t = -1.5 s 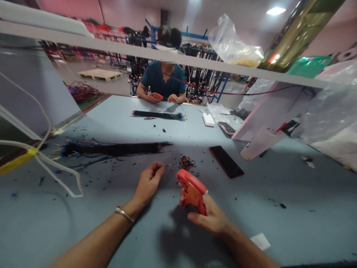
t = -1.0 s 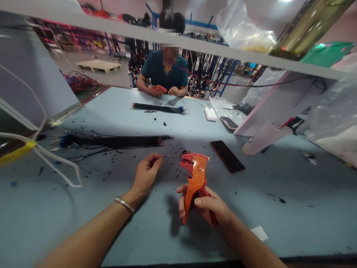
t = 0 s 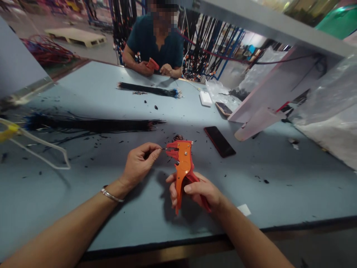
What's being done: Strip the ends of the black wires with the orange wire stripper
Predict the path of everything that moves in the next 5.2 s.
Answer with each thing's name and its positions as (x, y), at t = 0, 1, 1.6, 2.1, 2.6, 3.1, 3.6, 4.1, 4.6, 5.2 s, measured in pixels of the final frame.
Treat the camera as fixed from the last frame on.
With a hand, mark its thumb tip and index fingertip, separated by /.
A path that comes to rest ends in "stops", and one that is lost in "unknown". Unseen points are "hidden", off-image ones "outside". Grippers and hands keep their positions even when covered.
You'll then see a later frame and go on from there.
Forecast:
orange and red wire stripper: (185, 167) (183, 170) (185, 169) (184, 171) (193, 163) (186, 166) (178, 170) (190, 163) (178, 163) (170, 166)
short black wire piece: (163, 149) (164, 152) (164, 152) (163, 153) (159, 146) (160, 148) (162, 152) (164, 157) (166, 160) hidden
left hand: (161, 150)/(161, 153) (162, 153)/(164, 154) (162, 153)/(165, 155) (161, 154)/(164, 157) (157, 148)/(158, 151) (158, 149)/(157, 153) (164, 152)/(164, 153) (163, 155)/(160, 161) (165, 160)/(162, 168) (167, 163)/(165, 162)
right hand: (184, 189)/(169, 181) (182, 185)/(171, 188) (182, 183)/(174, 190) (180, 185)/(172, 192) (187, 174)/(177, 177) (178, 185)/(175, 177) (185, 174)/(184, 159) (185, 180)/(175, 173) (173, 181)/(168, 174) (175, 179)/(173, 164)

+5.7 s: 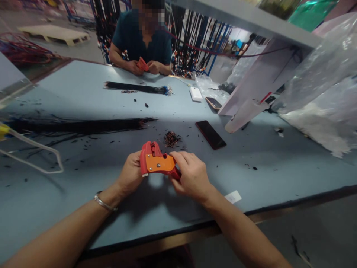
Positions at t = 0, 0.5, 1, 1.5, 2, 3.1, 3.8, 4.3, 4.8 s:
orange and red wire stripper: (165, 165) (166, 166) (165, 163) (166, 162) (180, 153) (177, 162) (177, 163) stops
left hand: (163, 160)/(162, 161) (167, 165)/(165, 164) (169, 165)/(165, 165) (165, 164)/(165, 161) (156, 151)/(159, 152) (156, 150)/(156, 155) stops
right hand: (174, 173)/(169, 156) (174, 173)/(170, 162) (174, 172)/(174, 166) (175, 169)/(175, 168) (177, 168)/(170, 166) (178, 177)/(170, 177) (177, 179)/(170, 180) (174, 177)/(171, 183) (175, 180)/(172, 185)

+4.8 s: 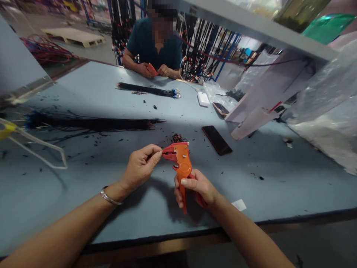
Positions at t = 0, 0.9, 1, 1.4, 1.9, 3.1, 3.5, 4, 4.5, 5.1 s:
orange and red wire stripper: (185, 167) (184, 171) (185, 169) (186, 164) (182, 165) (185, 169) (187, 168) (186, 169) (185, 170) (194, 160)
right hand: (181, 182)/(178, 187) (176, 187)/(180, 196) (176, 184)/(181, 194) (182, 179)/(174, 178) (185, 175)/(183, 164) (181, 184)/(176, 185) (181, 184)/(179, 188) (181, 184)/(180, 188) (178, 185)/(181, 194) (187, 172)/(181, 173)

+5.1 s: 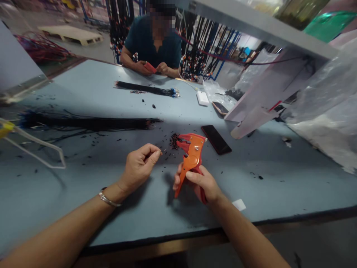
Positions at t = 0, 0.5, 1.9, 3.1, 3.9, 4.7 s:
orange and red wire stripper: (192, 160) (178, 169) (172, 171) (172, 164) (193, 155) (186, 162)
left hand: (159, 151)/(159, 157) (161, 149)/(161, 153) (172, 169)/(171, 168) (174, 167)/(175, 165) (164, 154)/(165, 158) (160, 149)/(159, 153)
right hand: (186, 173)/(180, 173) (181, 175)/(181, 162) (179, 172)/(179, 158) (180, 169)/(182, 170) (188, 165)/(182, 163) (186, 176)/(176, 174)

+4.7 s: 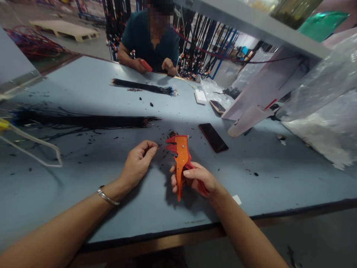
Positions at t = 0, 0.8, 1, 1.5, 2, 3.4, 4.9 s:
orange and red wire stripper: (183, 159) (181, 162) (180, 162) (179, 165) (182, 164) (178, 164) (170, 170)
left hand: (157, 147)/(157, 150) (158, 150)/(160, 152) (158, 150)/(159, 153) (160, 150)/(161, 152) (160, 150)/(161, 153) (156, 150)/(157, 153) (164, 151)/(160, 152)
right hand: (184, 173)/(173, 171) (181, 180)/(171, 176) (182, 181)/(171, 177) (179, 181)/(172, 181) (178, 178)/(176, 183) (172, 176)/(175, 186) (177, 170)/(177, 157)

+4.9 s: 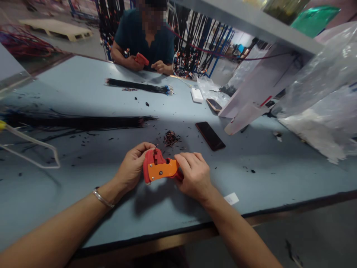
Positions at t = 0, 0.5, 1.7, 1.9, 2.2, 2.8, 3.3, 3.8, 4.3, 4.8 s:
orange and red wire stripper: (166, 170) (165, 168) (166, 163) (166, 162) (171, 156) (188, 149) (182, 155) (182, 158) (179, 162) (179, 163)
left hand: (159, 151)/(156, 152) (166, 164)/(164, 161) (168, 163)/(167, 165) (168, 162)/(167, 165) (159, 151)/(159, 153) (153, 148)/(153, 148) (155, 148)/(154, 150) (154, 148)/(152, 153) (156, 149)/(155, 153) (157, 151)/(157, 154)
right hand: (174, 170)/(173, 157) (173, 168)/(173, 155) (175, 167)/(177, 168) (175, 167)/(177, 169) (177, 164)/(178, 155) (180, 164)/(178, 160) (176, 172)/(174, 166) (180, 174)/(173, 170) (178, 181)/(171, 177) (175, 178)/(172, 179)

